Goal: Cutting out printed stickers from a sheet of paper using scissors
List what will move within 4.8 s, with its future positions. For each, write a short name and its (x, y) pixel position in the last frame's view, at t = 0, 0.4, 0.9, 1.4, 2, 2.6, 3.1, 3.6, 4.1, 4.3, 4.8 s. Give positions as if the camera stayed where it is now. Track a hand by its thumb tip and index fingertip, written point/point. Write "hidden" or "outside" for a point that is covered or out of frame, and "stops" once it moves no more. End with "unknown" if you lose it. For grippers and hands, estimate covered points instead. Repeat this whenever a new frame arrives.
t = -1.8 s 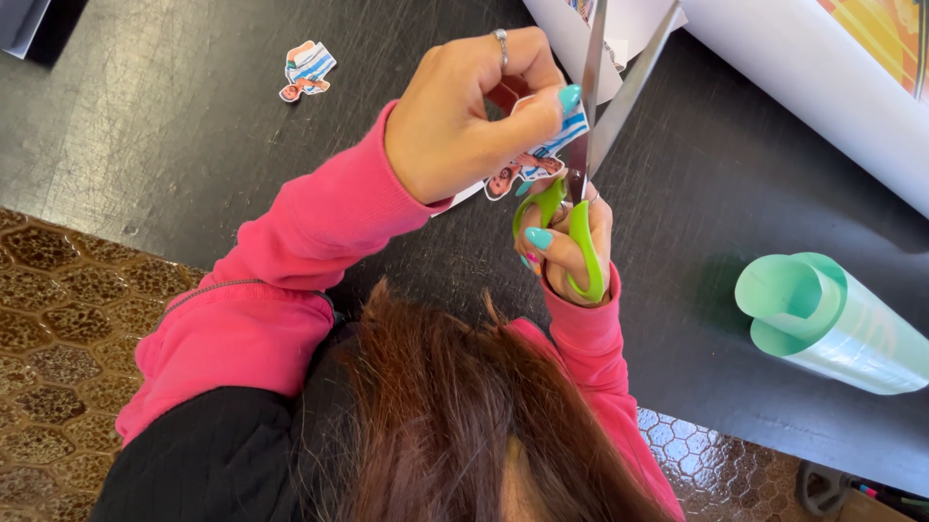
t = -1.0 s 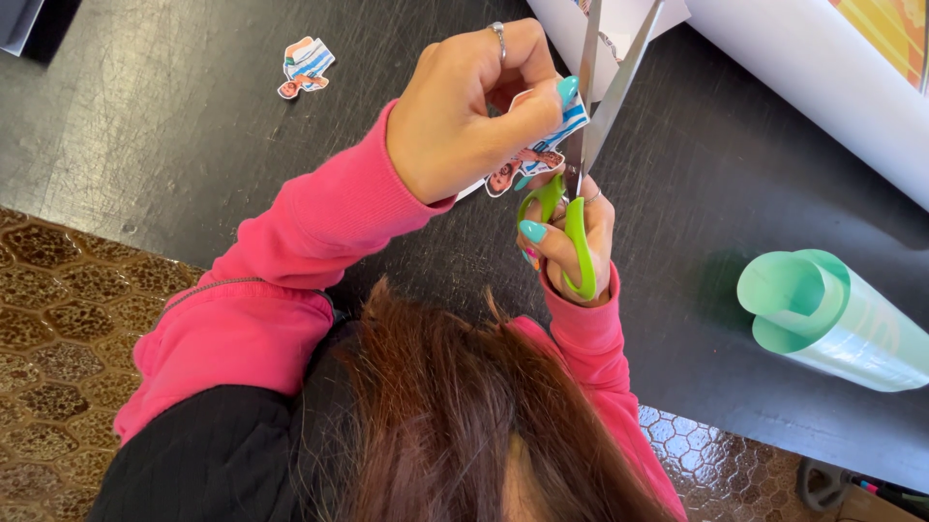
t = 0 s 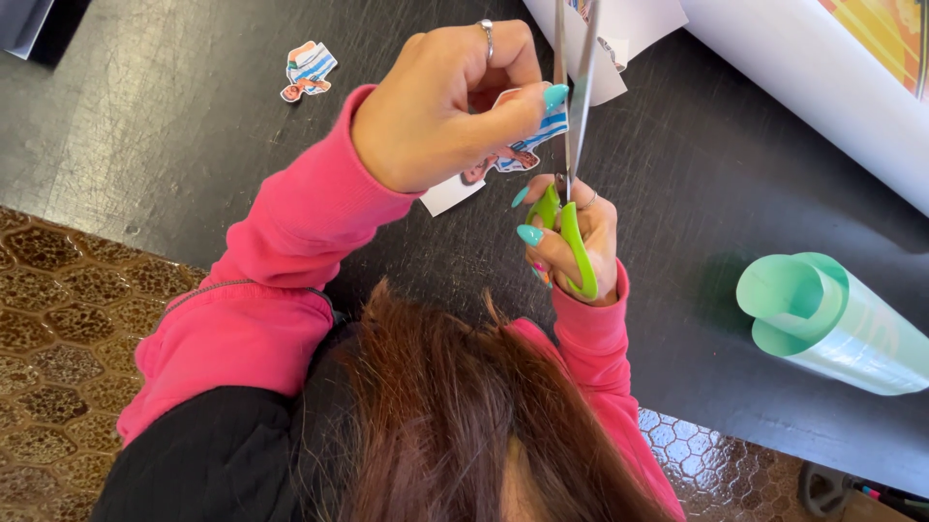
green-handled scissors: (566, 171) (555, 201) (565, 232) (584, 276) (558, 205) (605, 109) (654, 99) (589, 109) (598, 108) (600, 109) (612, 113)
small footballer sticker: (517, 135) (411, 112) (383, 93) (354, 73) stops
white sheet with two printed footballers holding trophies: hidden hidden hidden hidden hidden (595, 27) (587, 30) (544, 12) (549, 29) (548, 35) (555, 39)
left hand: (541, 100)/(513, 117) (405, 71)/(399, 108) outside/(373, 32) outside/(459, 15) outside/(538, 20) (566, 38)/(572, 3) (552, 5)/(542, 15) (600, 19)/(587, 29) (611, 44)/(582, 90) (612, 50)/(591, 90) (625, 63)/(606, 109)
right hand: (522, 227)/(526, 200) (512, 246)/(513, 228) (548, 316)/(528, 206) (533, 335)/(557, 245) (535, 259)/(525, 205) (561, 162)/(563, 105) (594, 151)/(606, 93) (539, 158)/(544, 110) (547, 160)/(564, 100) (550, 160)/(566, 107) (560, 163)/(585, 94)

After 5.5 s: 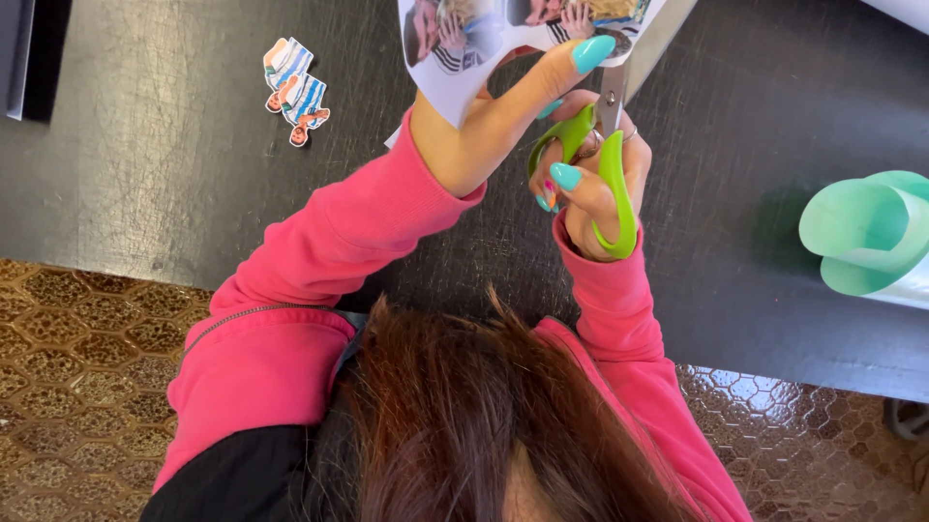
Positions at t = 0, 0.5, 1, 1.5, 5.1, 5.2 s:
green-handled scissors: (611, 99) (590, 113) (576, 122) (626, 114) (566, 119) (569, 122)
white sheet with two printed footballers holding trophies: (515, 20) (505, 17) (485, 26) (541, 34) (439, 58) (445, 61)
left hand: (587, 47)/(609, 20) (557, 45)/(542, 5) (556, 61)/(584, 15) (604, 62)/(629, 75) outside/(393, 22) outside/(405, 25)
right hand: (556, 173)/(558, 118) (543, 188)/(542, 137) (538, 192)/(531, 150) (572, 183)/(559, 130) (519, 189)/(514, 141) (521, 189)/(515, 136)

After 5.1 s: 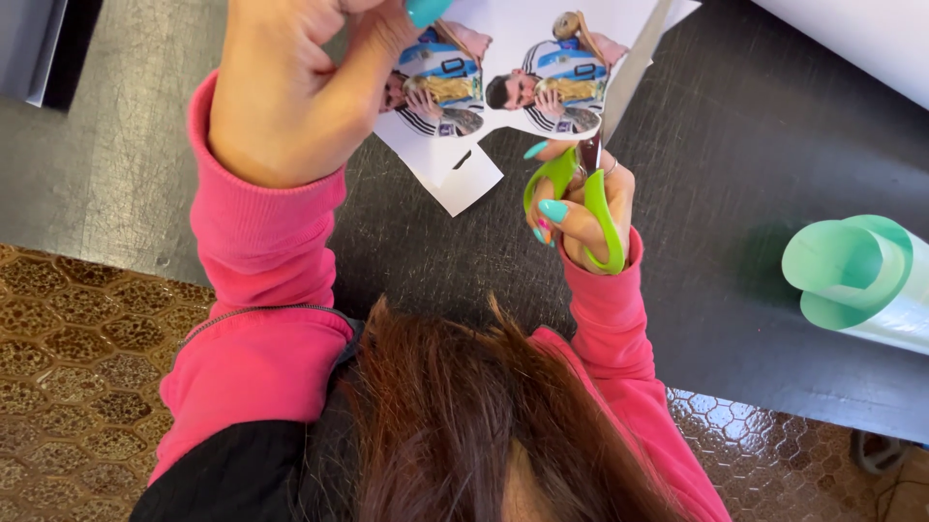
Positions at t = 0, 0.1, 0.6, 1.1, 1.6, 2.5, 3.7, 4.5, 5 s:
green-handled scissors: (592, 142) (595, 145) (597, 147) (594, 147) (606, 151) (629, 151) (651, 137) (681, 143) (688, 131)
white sheet with two printed footballers holding trophies: (496, 75) (501, 79) (503, 81) (492, 78) (504, 86) (558, 105) (585, 120) (596, 76) (623, 49)
left hand: outside/(457, 39) outside/(466, 43) outside/(470, 41) outside/(450, 30) outside/(476, 13) (471, 55)/(519, 38) (522, 102)/(526, 30) (508, 137)/(527, 76) (623, 87)/(636, 60)
right hand: (542, 204)/(540, 159) (545, 204)/(541, 154) (547, 197)/(547, 163) (547, 197)/(545, 171) (563, 214)/(550, 178) (583, 199)/(573, 162) (591, 186)/(591, 150) (614, 187)/(612, 157) (616, 189)/(622, 144)

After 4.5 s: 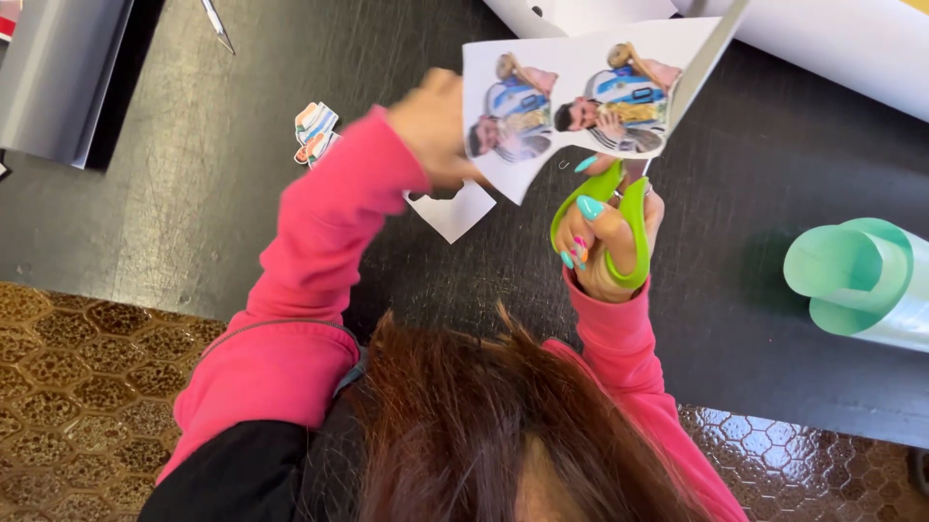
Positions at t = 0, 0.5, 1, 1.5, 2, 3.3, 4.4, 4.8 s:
green-handled scissors: (640, 155) (643, 144) (636, 146) (586, 161) (582, 163) (571, 164) (592, 162) (606, 163)
white sheet with two printed footballers holding trophies: (566, 104) (571, 79) (562, 74) (531, 43) (526, 42) (514, 28) (540, 59) (552, 76)
left hand: (492, 164)/(506, 110) (576, 110)/(584, 87) (563, 104)/(573, 80) (508, 54)/(515, 71) (508, 41)/(488, 92) (487, 25)/(451, 88) (525, 82)/(526, 108) (538, 105)/(531, 114)
right hand: (585, 198)/(582, 173) (586, 199)/(589, 160) (583, 204)/(582, 158) (548, 221)/(542, 187) (540, 217)/(538, 190) (533, 216)/(528, 195) (552, 224)/(540, 187) (563, 223)/(566, 152)

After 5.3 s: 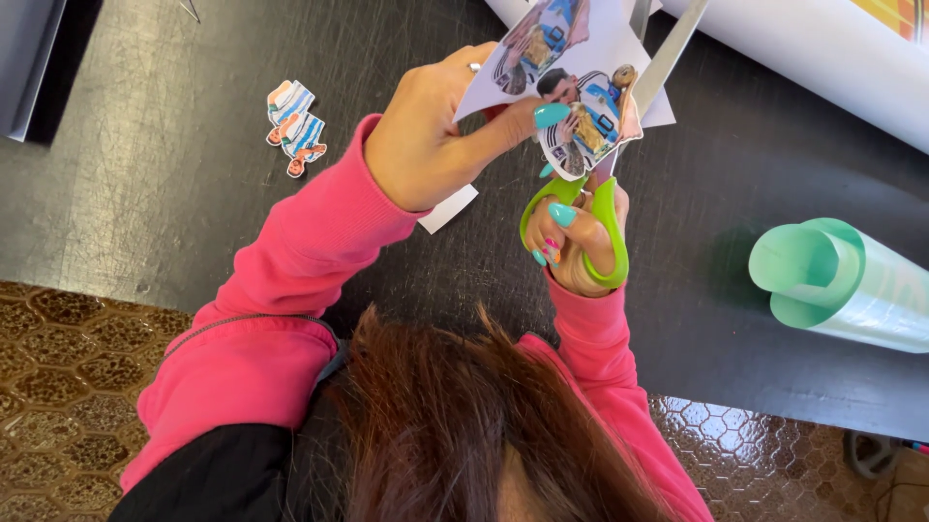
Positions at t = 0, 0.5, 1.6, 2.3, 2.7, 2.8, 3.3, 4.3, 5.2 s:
green-handled scissors: (604, 162) (601, 161) (609, 156) (594, 161) (580, 165) (575, 165) (576, 168) (592, 158) (565, 175)
white sheet with two printed footballers holding trophies: (563, 78) (561, 69) (596, 53) (592, 40) (575, 37) (574, 36) (589, 38) (605, 23) (611, 24)
left hand: (542, 107)/(524, 126) (540, 101)/(527, 108) (549, 129)/(576, 42) (533, 104)/(565, 14) (521, 99)/(530, 15) (512, 83)/(511, 2) (517, 77)/(546, 21) (526, 93)/(563, 17) (482, 46)/(517, 6)
right hand: (557, 209)/(555, 159) (556, 204)/(550, 175) (556, 210)/(554, 168) (548, 221)/(541, 179) (538, 229)/(531, 188) (534, 230)/(525, 189) (537, 232)/(515, 176) (549, 217)/(535, 186) (527, 230)/(516, 206)

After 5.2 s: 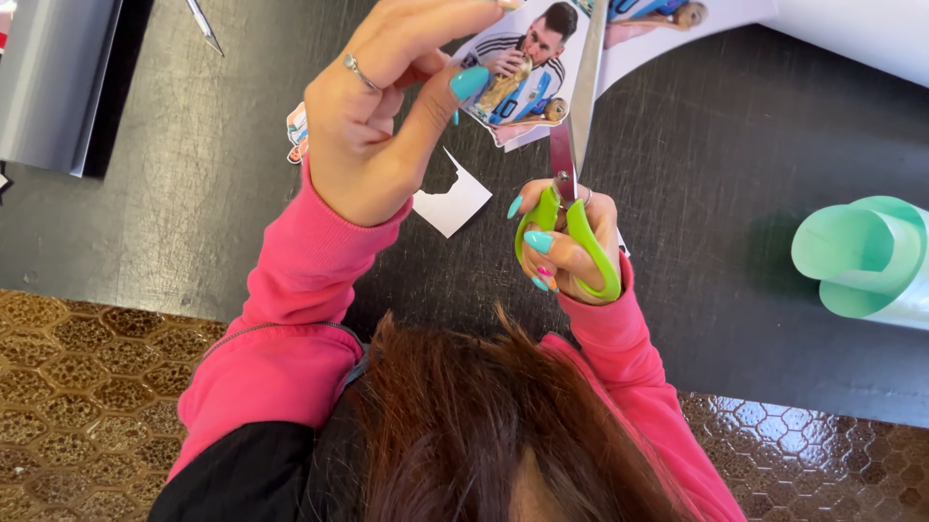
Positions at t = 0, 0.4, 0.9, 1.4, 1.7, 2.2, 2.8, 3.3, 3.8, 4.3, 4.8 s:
green-handled scissors: (565, 177) (550, 182) (534, 193) (533, 190) (546, 175) (540, 174) (528, 178) (575, 163) (579, 159) (579, 157) (585, 162)
white sheet with two printed footballers holding trophies: (581, 29) (575, 44) (555, 71) (550, 85) (598, 69) (594, 109) (560, 130) (584, 44) (574, 43) (574, 41) (591, 68)
left hand: (457, 62)/(485, 22) (438, 58)/(426, 11) (417, 51)/(406, 57) (401, 38)/(399, 41) (480, 96)/(449, 48) (498, 111)/(465, 115) (487, 103)/(457, 111) (522, 122)/(521, 90) (521, 118)/(487, 164) (514, 114)/(487, 164) (508, 132)/(484, 178)
right hand: (529, 234)/(518, 210) (519, 241)/(508, 220) (509, 252)/(498, 228) (504, 248)/(494, 228) (508, 242)/(496, 209) (512, 246)/(496, 202) (511, 249)/(496, 213) (538, 232)/(526, 200) (539, 223)/(522, 188) (539, 216)/(534, 191) (549, 226)/(531, 167)

